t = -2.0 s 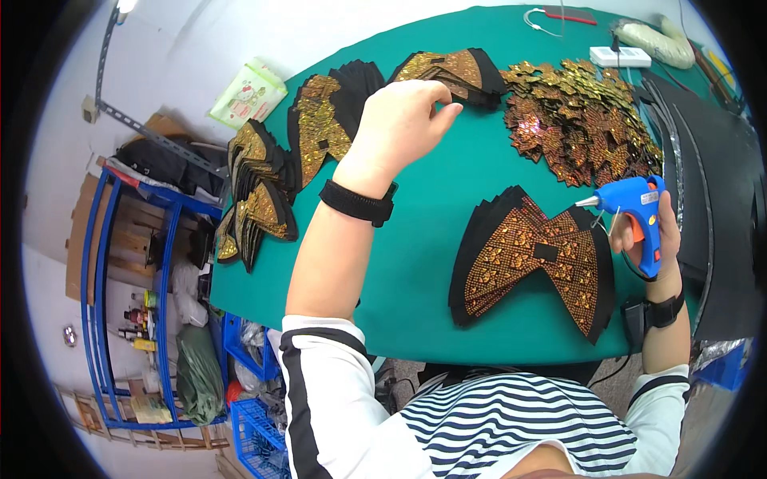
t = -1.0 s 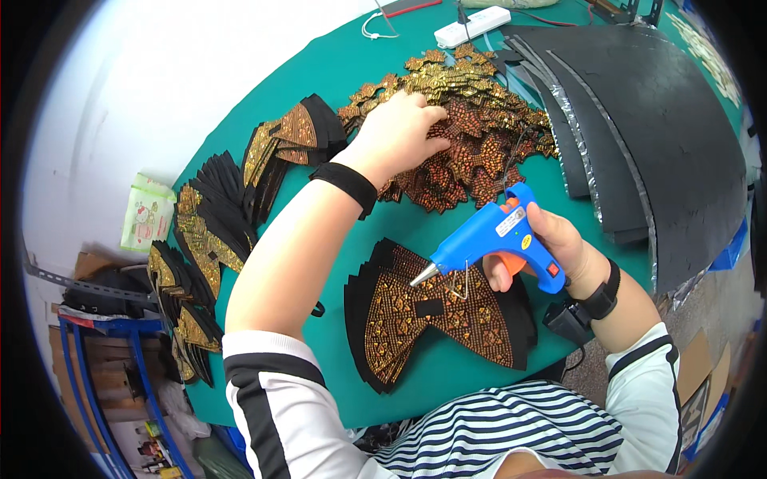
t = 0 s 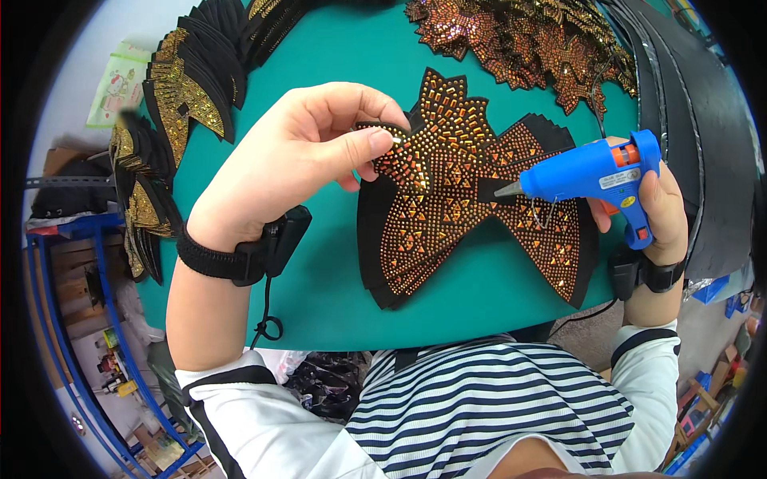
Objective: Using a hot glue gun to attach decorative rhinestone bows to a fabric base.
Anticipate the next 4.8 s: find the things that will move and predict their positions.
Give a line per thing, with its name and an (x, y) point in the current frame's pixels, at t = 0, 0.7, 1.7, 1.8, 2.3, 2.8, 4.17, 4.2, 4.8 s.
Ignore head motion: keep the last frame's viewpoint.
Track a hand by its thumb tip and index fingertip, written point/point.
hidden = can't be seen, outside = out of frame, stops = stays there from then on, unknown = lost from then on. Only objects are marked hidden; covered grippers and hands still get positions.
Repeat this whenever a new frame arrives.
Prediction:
blue hot glue gun: (596, 172) (597, 177) (601, 187) (600, 189) (602, 203) (604, 200) (638, 127) (634, 126) (634, 133)
small rhinestone bow: (429, 134) (441, 151) (380, 100) (357, 99) (363, 103) (346, 104) (504, 204) (502, 203) (489, 192)
left hand: (395, 141)/(400, 132) (412, 147)/(424, 138) (360, 145)/(376, 87) (349, 130)/(369, 97) (328, 89)/(346, 110) (311, 93)/(320, 61) (466, 200)/(459, 177) (463, 200)/(456, 176) (444, 181)/(436, 161)
right hand: (655, 181)/(595, 152) (650, 195)/(598, 155) (634, 222)/(601, 178) (630, 227)/(602, 184) (606, 270)/(602, 199) (627, 242)/(604, 201) (692, 118)/(639, 182) (690, 118)/(634, 174) (691, 125)/(614, 131)

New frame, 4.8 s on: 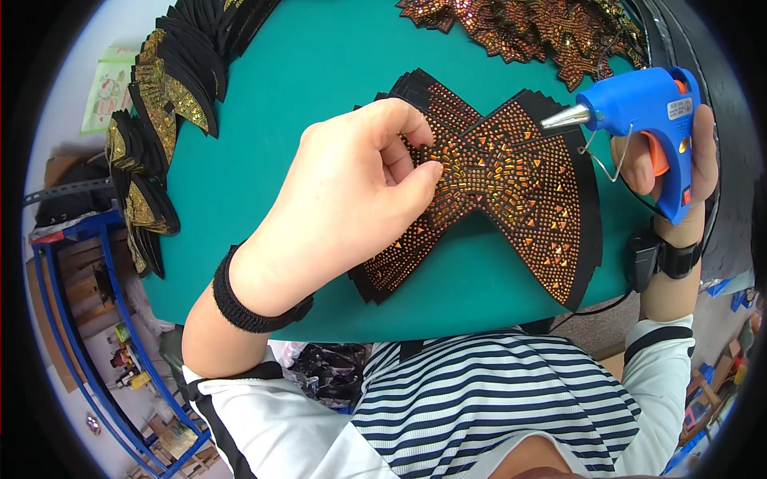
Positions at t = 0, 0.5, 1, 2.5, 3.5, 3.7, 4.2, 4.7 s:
left hand: (425, 169)/(415, 147) (424, 166)/(424, 136) (433, 193)/(472, 167) (425, 203)/(477, 181) (416, 193)/(469, 173) (365, 171)/(390, 135) (422, 221)/(462, 190) (420, 199)/(465, 189)
right hand: (712, 114)/(623, 113) (716, 116)/(624, 117) (717, 117)/(624, 110) (719, 124)/(628, 112) (717, 122)/(625, 112) (718, 121)/(630, 114) (721, 125)/(629, 115) (724, 123)/(632, 128)

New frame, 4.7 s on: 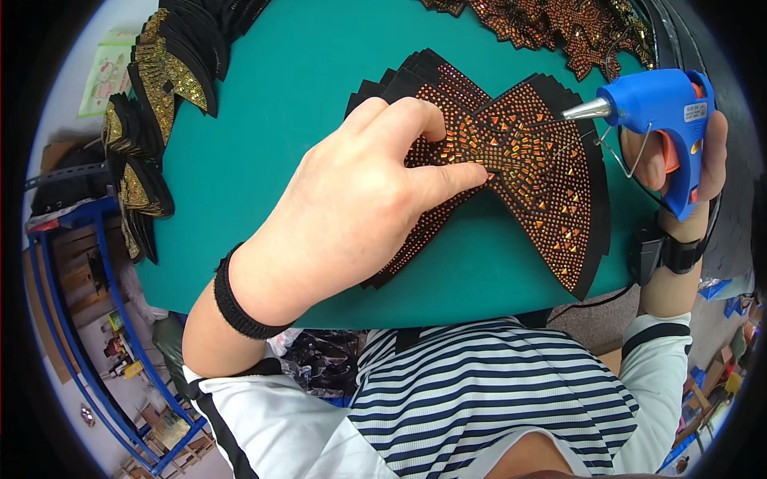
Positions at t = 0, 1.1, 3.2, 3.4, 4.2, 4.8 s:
blue hot glue gun: (663, 114) (661, 119) hidden (666, 111) (687, 99) (681, 98)
large rhinestone fabric bow base: (490, 160) (490, 160) (134, 189) (131, 196) stops
left hand: (425, 179)/(472, 170) (419, 174)/(482, 157) (107, 221)/(103, 220) (82, 233)/(82, 222) outside outside

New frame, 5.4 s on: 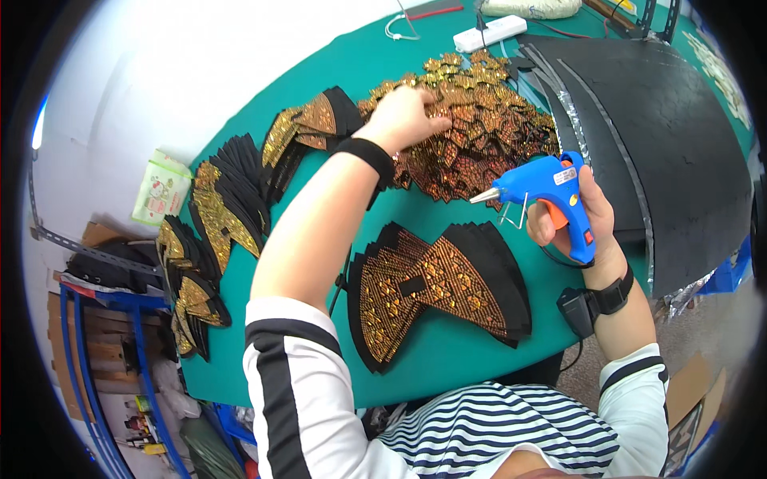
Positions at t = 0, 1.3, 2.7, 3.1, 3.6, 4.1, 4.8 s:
blue hot glue gun: (550, 189) (466, 260) (500, 259) (496, 257) (497, 256) (495, 258) (537, 241)
small rhinestone bow: hidden (345, 242) (383, 229) (386, 232) (389, 232) (390, 236) (390, 242)
left hand: (443, 123)/(427, 98) (329, 244)/(336, 233) (359, 232)/(365, 220) (365, 234)/(371, 223) (369, 236)/(376, 223) unknown
right hand: (589, 163)/(536, 190) (483, 253)/(467, 250) (521, 253)/(498, 247) (516, 251)/(498, 245) (514, 250)/(500, 245) (507, 260)/(498, 249) (576, 239)/(537, 237)

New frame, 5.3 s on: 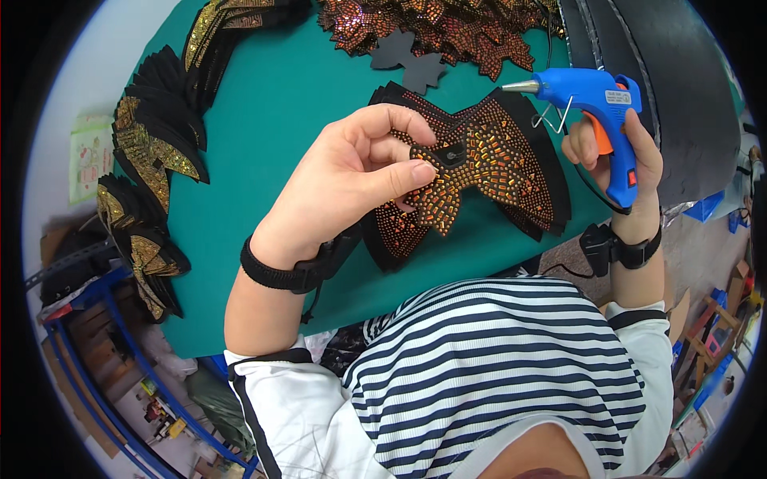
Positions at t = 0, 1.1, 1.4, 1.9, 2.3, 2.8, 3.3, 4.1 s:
blue hot glue gun: (597, 103) (588, 95) (584, 96) (579, 106) (579, 107) (580, 108) stops
small rhinestone bow: (460, 175) (453, 161) (453, 161) stops
left hand: (433, 170)/(432, 140) (429, 157)/(424, 131) (428, 155)/(426, 126) (430, 153)/(431, 124) (431, 151)/(428, 123) (429, 151)/(428, 120) (409, 163)/(439, 144) (421, 198)/(446, 161)
right hand: (636, 111)/(581, 109) (631, 107)/(578, 106) (629, 105)/(574, 108) (626, 112)/(567, 116) (627, 116)/(566, 115) (627, 117)/(566, 115) (631, 114)/(572, 116) (632, 113)/(572, 115)

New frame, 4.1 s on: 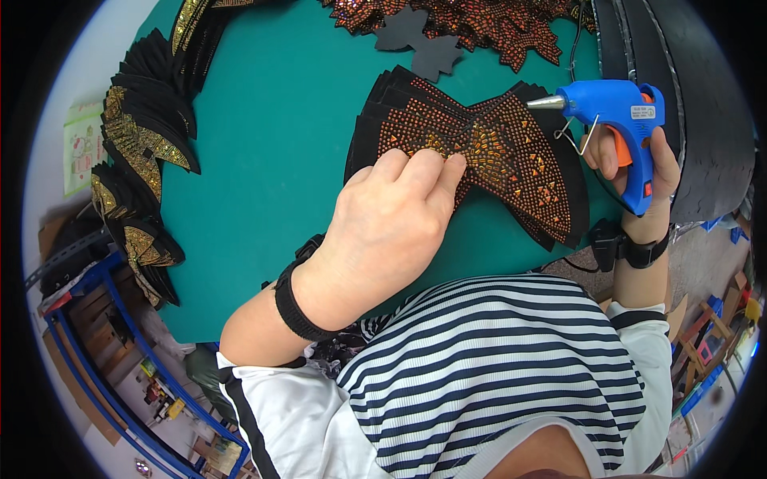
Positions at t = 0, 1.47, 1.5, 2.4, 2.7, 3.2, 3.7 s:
blue hot glue gun: (616, 114) (628, 114) (628, 113) (633, 108) (640, 97) (666, 111) (666, 104)
small rhinestone bow: (464, 150) (464, 150) (464, 150) (476, 153) (334, 183) (131, 250) (142, 246)
large rhinestone fabric bow base: (464, 150) (464, 150) (464, 150) (474, 156) (325, 192) (130, 251) (141, 248)
left hand: (425, 200)/(456, 161) (369, 159)/(368, 114) (370, 162)/(365, 115) (384, 167)/(368, 159) (236, 214)/(218, 203) (125, 278)/(122, 274) (140, 265)/(135, 266)
right hand: (666, 131)/(600, 122) (676, 128)/(616, 121) (676, 127)/(616, 122) (661, 113)/(620, 102) (661, 99)/(624, 75) (671, 71)/(635, 49) (646, 25)/(611, 14)

